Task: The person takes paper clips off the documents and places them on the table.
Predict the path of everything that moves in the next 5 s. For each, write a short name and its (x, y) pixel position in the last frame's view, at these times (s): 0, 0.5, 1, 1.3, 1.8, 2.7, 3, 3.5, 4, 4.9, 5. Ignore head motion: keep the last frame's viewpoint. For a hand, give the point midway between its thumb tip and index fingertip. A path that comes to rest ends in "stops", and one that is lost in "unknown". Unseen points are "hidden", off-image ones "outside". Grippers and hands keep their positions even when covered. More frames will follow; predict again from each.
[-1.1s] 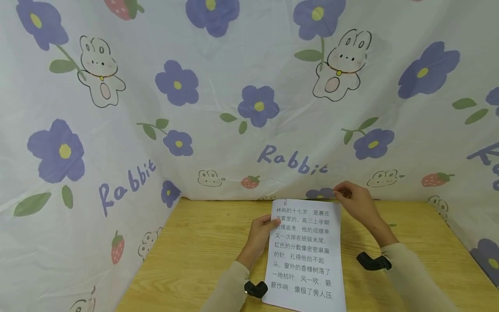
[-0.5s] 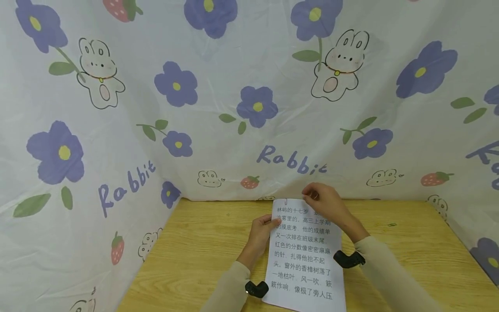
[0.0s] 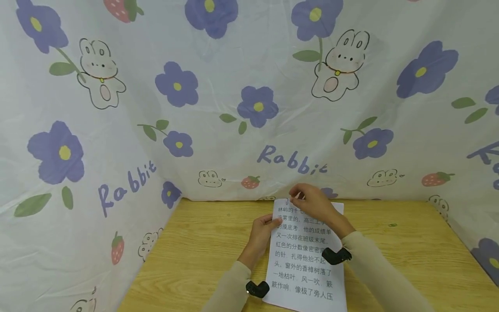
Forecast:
red paper clip: (288, 201) hidden hidden hidden hidden (296, 190) (297, 190) (306, 187) (317, 184) (343, 187) (347, 188)
right hand: (282, 197) (277, 200) (279, 200) (280, 199) (281, 198) (287, 188) (289, 187) (298, 184) (311, 181) (338, 183) (342, 184)

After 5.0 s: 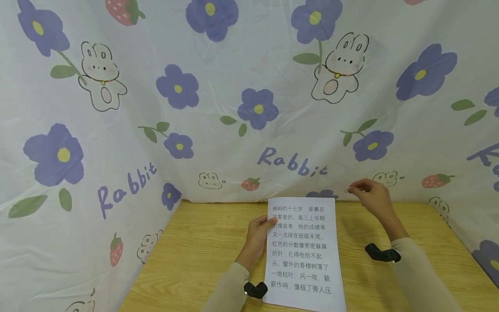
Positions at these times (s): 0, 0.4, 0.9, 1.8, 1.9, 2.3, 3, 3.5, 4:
red paper clip: (348, 191) (363, 197) (386, 205) (402, 228) (401, 230) (401, 234) stops
right hand: (342, 187) (357, 192) (378, 201) (396, 223) (397, 225) (396, 230) (393, 226) (353, 220) (325, 230)

